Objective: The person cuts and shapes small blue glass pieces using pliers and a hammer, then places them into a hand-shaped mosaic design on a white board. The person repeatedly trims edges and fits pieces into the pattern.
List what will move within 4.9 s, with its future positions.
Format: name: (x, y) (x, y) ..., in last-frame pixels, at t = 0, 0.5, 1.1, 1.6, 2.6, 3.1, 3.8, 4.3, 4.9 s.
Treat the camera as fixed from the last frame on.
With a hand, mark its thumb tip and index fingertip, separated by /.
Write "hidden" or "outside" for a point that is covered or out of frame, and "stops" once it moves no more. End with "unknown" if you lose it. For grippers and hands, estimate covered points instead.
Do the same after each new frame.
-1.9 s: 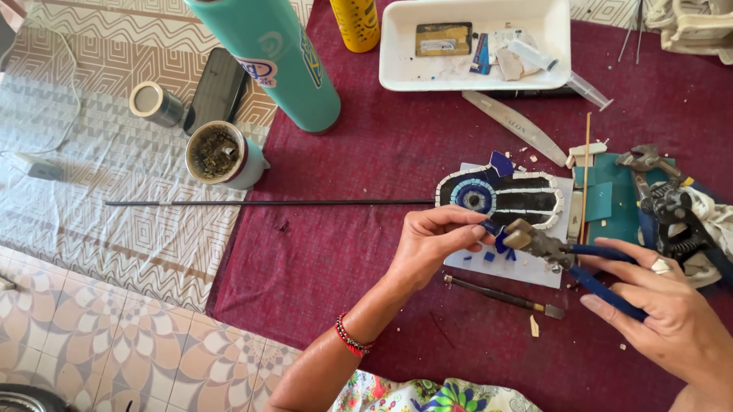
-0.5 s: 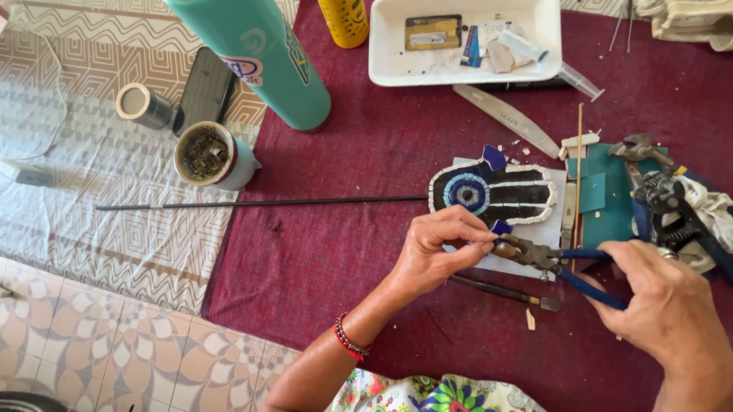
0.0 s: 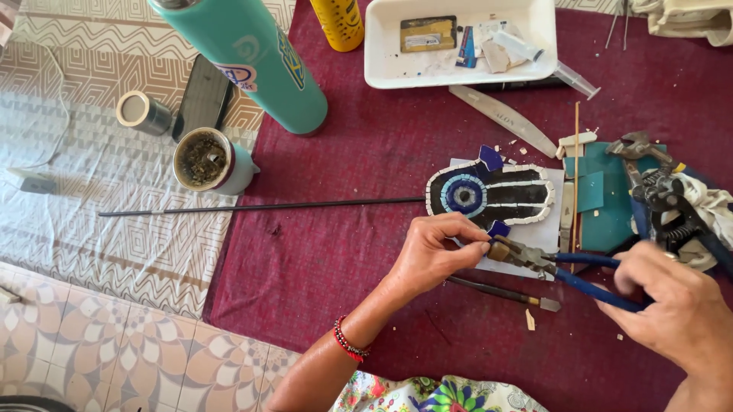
blue-handled pliers: (553, 264) (553, 267) (616, 224) (631, 180) (578, 172) stops
tile nippers with yellow-banded handles: (676, 167) (676, 167) (676, 167) (676, 167) (676, 167) (676, 167) (676, 167) (698, 179) (653, 202)
black wheeled glass nippers: (667, 214) (667, 214) (667, 214) (667, 214) (667, 214) (644, 247) (599, 238) stops
crumpled off-white rag: (710, 215) (710, 215) (710, 215) (710, 215) (710, 215) (710, 215) (669, 233) (686, 240) (656, 219)
small blue glass piece: (491, 241) (482, 243) (480, 237) (477, 233) (489, 243) (486, 237) (506, 237) (520, 209) (631, 281)
left hand: (484, 245)/(487, 244) (475, 243)/(478, 244) (475, 236)/(474, 235) (472, 231)/(466, 233) (488, 250)/(493, 237) (485, 242)/(491, 232) (503, 247)/(506, 231) (519, 216)/(523, 201) (612, 295)/(619, 271)
right hand: (601, 289)/(636, 299) (591, 306)/(613, 325) (621, 267)/(648, 289) (624, 235)/(640, 227) (632, 244)/(708, 200) (614, 254)/(665, 220) (631, 206)/(690, 169) (649, 192)/(682, 183) (617, 230)/(699, 158)

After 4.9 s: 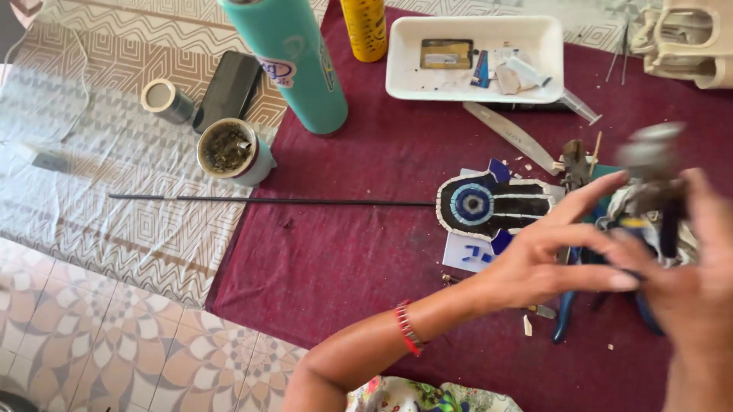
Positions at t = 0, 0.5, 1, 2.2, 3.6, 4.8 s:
tile nippers with yellow-banded handles: (655, 206) (577, 202) (617, 232) (597, 245) (601, 265) (598, 261)
small blue glass piece: (633, 276) (624, 208) (511, 194) (536, 219) (541, 235) (540, 233)
left hand: (616, 288)/(624, 266) (617, 218)/(618, 201) (507, 197)/(509, 183) (529, 222)/(528, 215) (535, 240)/(536, 230) (534, 237)/(531, 229)
right hand: (617, 239)/(691, 178) (562, 267)/(605, 194) (617, 256)/(638, 228) (609, 277)/(612, 237) (619, 301)/(623, 260) (616, 291)/(617, 256)

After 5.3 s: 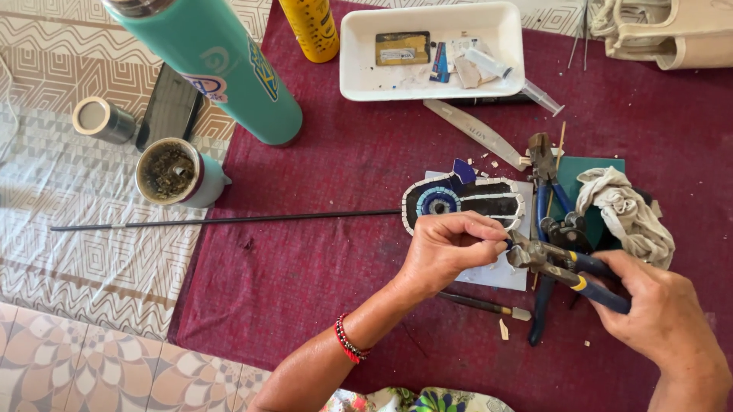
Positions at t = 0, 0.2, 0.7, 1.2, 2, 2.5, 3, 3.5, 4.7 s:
right hand: (590, 287)/(595, 262) (590, 295)/(592, 255) (592, 293)/(594, 253) (598, 300)/(601, 262) (594, 298)/(596, 257) (596, 298)/(599, 261) stops

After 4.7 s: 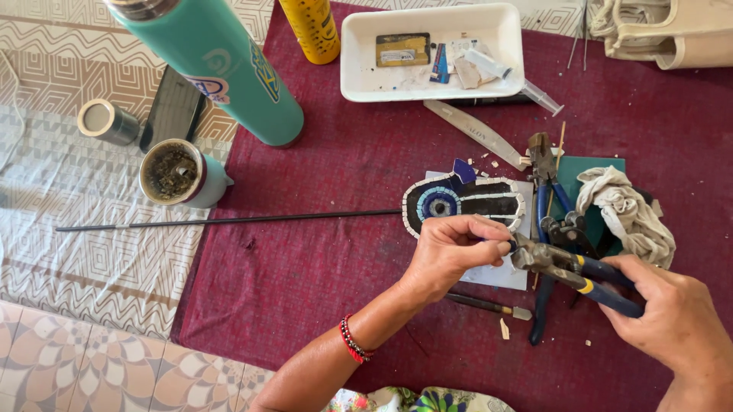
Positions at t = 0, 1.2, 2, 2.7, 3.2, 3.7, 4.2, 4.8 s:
right hand: (601, 297)/(605, 266) (600, 293)/(600, 247) (599, 296)/(598, 249) (601, 301)/(599, 261) (601, 294)/(603, 255) (599, 298)/(597, 251) (597, 292)/(600, 254) (600, 299)/(602, 260)

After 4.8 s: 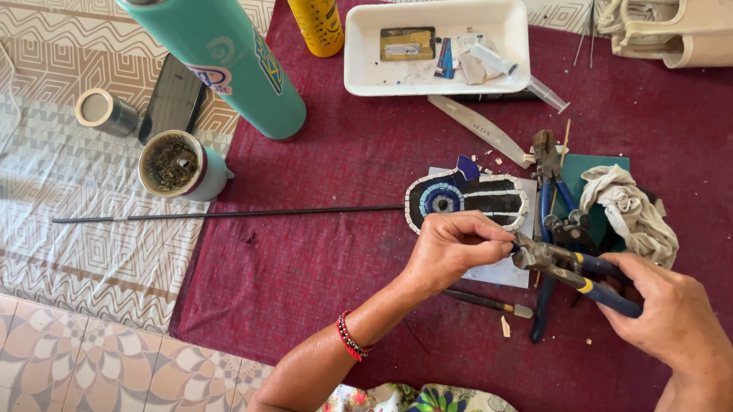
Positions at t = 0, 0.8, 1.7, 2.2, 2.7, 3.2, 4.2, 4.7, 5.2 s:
left hand: (509, 246)/(510, 240) (502, 233)/(508, 225) (506, 238)/(512, 229) (506, 239)/(511, 232) (508, 242)/(511, 233) (506, 240)/(506, 229) (507, 241)/(507, 231) stops

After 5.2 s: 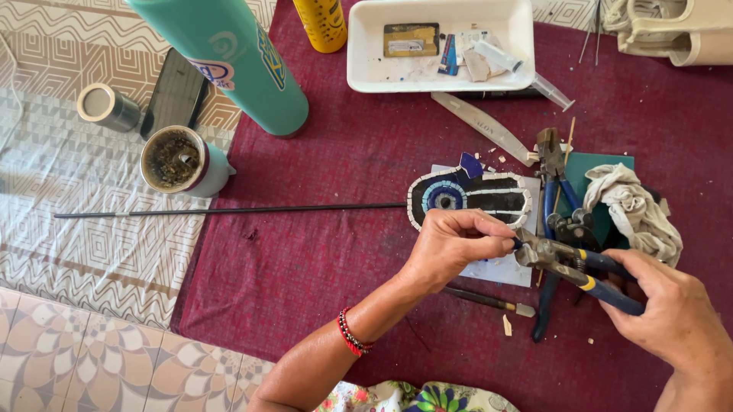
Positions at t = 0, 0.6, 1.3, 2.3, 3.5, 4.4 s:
small blue glass piece: (517, 243) (515, 241) (514, 240) (517, 248) (515, 246) (510, 227)
left hand: (512, 245)/(510, 235) (510, 243)/(510, 232) (508, 241)/(509, 234) (510, 250)/(510, 243) (509, 246)/(509, 239) (502, 229)/(504, 219)
right hand: (602, 293)/(607, 253) (603, 293)/(604, 250) (603, 294)/(602, 254) (605, 295)/(607, 257) (607, 299)/(605, 256) (617, 291)/(617, 258)

